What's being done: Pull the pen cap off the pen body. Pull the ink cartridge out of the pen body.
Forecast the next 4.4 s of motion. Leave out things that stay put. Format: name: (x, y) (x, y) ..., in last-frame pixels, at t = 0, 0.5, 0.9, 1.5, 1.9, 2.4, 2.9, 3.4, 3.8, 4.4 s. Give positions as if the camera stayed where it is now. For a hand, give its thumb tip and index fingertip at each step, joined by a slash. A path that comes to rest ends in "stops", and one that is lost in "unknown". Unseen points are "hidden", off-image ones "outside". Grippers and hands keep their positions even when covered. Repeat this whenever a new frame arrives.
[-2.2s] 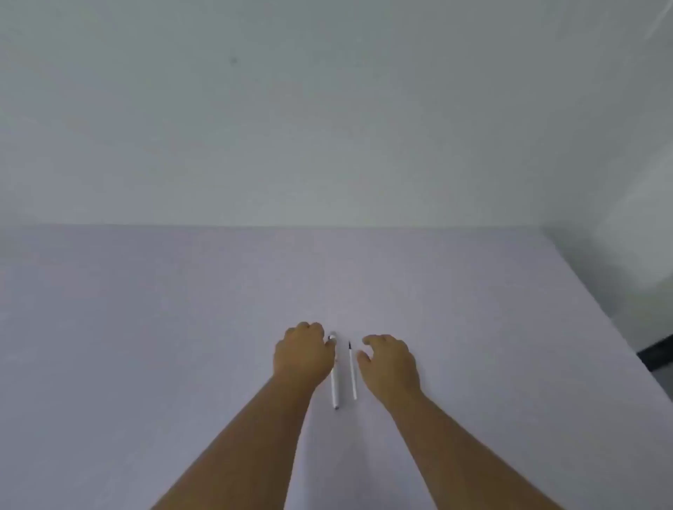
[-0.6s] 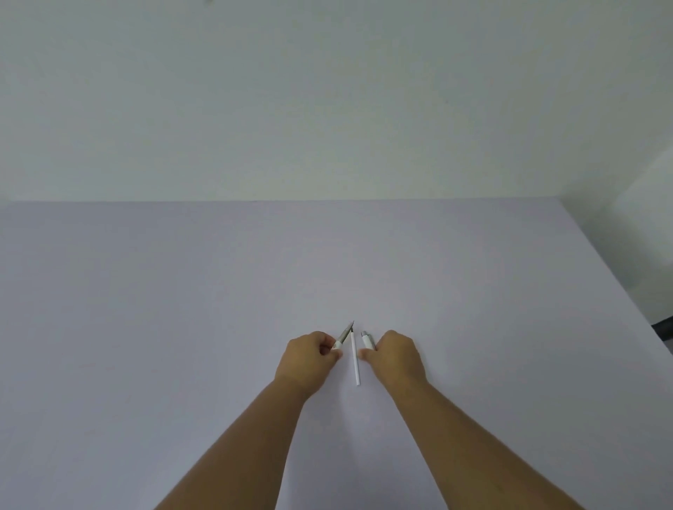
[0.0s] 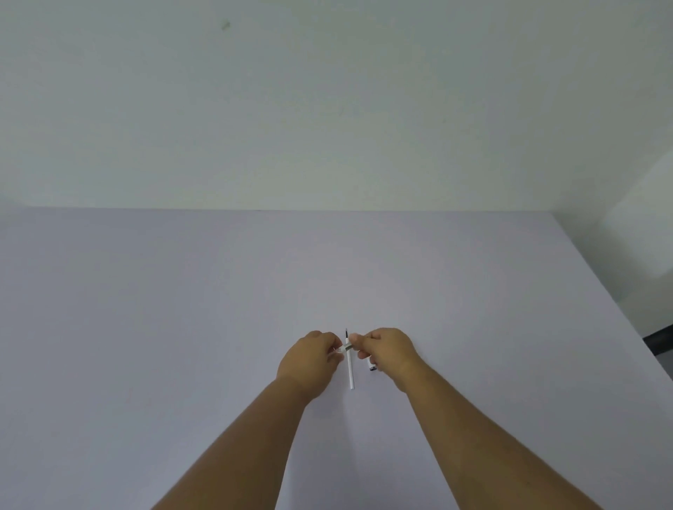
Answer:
white pen barrel: (340, 350) (341, 345) (342, 346) (342, 342) (343, 340) (344, 339) (343, 335) (335, 341) (337, 343) (348, 336)
silver pen grip section: (349, 347) (353, 345) (352, 347) (352, 341) (354, 341) (365, 331) (376, 322) (388, 332) (376, 348) (379, 350)
left hand: (338, 346)/(337, 344) (341, 340)/(342, 345) (340, 340)/(340, 343) (341, 335)/(340, 337) (341, 333)/(341, 334) (344, 332)/(345, 332) (341, 330)/(344, 332) (336, 338)/(344, 336) (337, 341)/(345, 338) (352, 335)/(357, 331)
right hand: (350, 332)/(355, 349) (353, 331)/(356, 345) (353, 343)/(356, 344) (354, 342)/(355, 340) (349, 334)/(353, 343) (352, 334)/(356, 335) (365, 330)/(364, 322) (388, 346)/(392, 344) (385, 350)/(384, 351) (366, 326)/(363, 326)

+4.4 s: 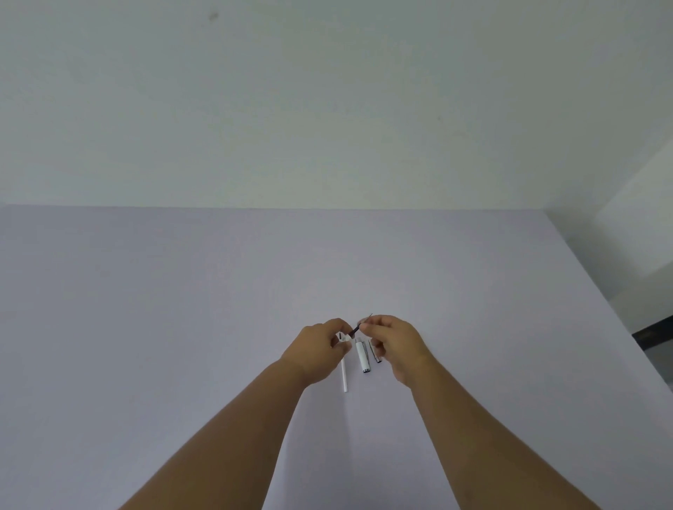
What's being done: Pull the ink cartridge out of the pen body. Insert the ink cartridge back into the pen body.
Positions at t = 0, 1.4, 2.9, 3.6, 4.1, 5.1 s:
white pen barrel: (343, 338) (320, 344) (332, 341) (335, 343) (338, 343) (341, 339)
silver pen grip section: (375, 352) (375, 352) (375, 352) (376, 302) (378, 304) (360, 327)
white ink cartridge: (344, 367) (343, 362) (345, 327) (348, 328) (352, 329) hidden
clear cartridge with dark ink: (355, 330) hidden hidden (392, 362) stops
left hand: (347, 337)/(352, 333) (320, 347)/(318, 346) (334, 346)/(335, 342) (337, 350)/(344, 336) (340, 350)/(347, 337) (342, 343)/(343, 337)
right hand: (362, 327)/(358, 327) (345, 345)/(352, 349) (385, 335)/(383, 343) (377, 302)/(376, 301) (379, 303)/(376, 304) (348, 313)/(364, 332)

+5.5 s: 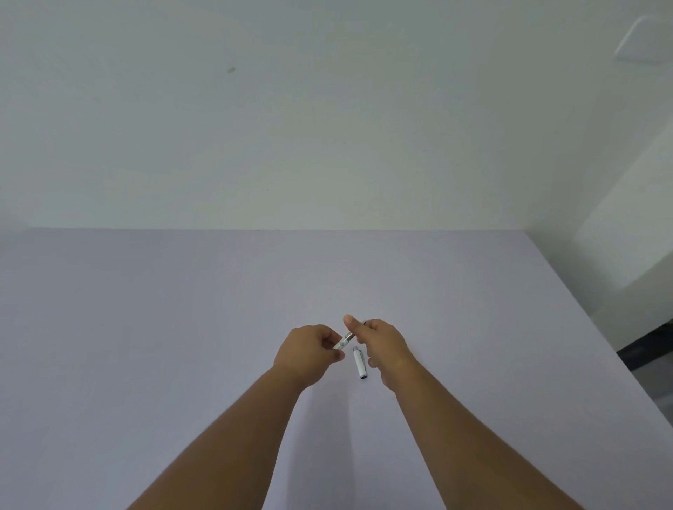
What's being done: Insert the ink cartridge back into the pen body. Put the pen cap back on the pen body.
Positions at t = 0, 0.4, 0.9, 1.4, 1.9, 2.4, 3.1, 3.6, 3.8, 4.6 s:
white pen barrel: (340, 345) (341, 343) (342, 343) (347, 343) (347, 342) (348, 338) (330, 368) (333, 370) (338, 370) (341, 379)
white pen cap with clip: (360, 363) (360, 363) (360, 363) (360, 363) (360, 363) (360, 363) (356, 355) (360, 307) (354, 311) (348, 335)
silver pen grip section: (354, 332) (359, 328) (354, 334) (360, 332) (362, 330) (363, 324) (337, 330) (343, 333) (346, 335) hidden
left hand: (341, 350)/(341, 344) (343, 350)/(342, 342) (344, 351)/(342, 343) (348, 348)/(346, 343) (349, 348)/(347, 343) (351, 345)/(347, 338) (341, 360)/(331, 354) (345, 363)/(336, 355) (348, 362)/(340, 355) (351, 369)/(343, 364)
right hand: (346, 317)/(354, 337) (349, 321)/(348, 325) (349, 319)/(351, 330) (352, 315)/(359, 332) (354, 318)/(357, 328) (357, 317)/(355, 321) (353, 354)/(367, 354) (363, 306)/(359, 309) (357, 310)/(353, 314) (350, 334)/(345, 340)

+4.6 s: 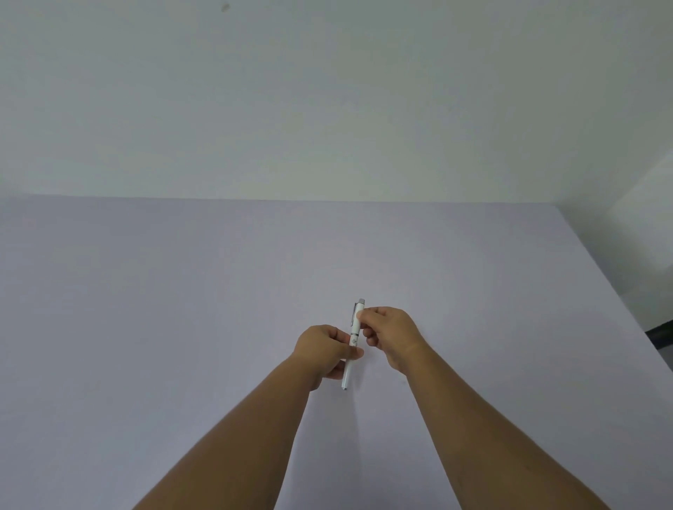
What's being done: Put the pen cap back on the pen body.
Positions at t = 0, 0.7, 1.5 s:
white pen cap with clip: (357, 317) (348, 326) (348, 329)
clear cartridge with dark ink: hidden (384, 349) (369, 356)
right hand: (360, 316)/(355, 322) (390, 349)/(386, 354) (367, 352)/(372, 360)

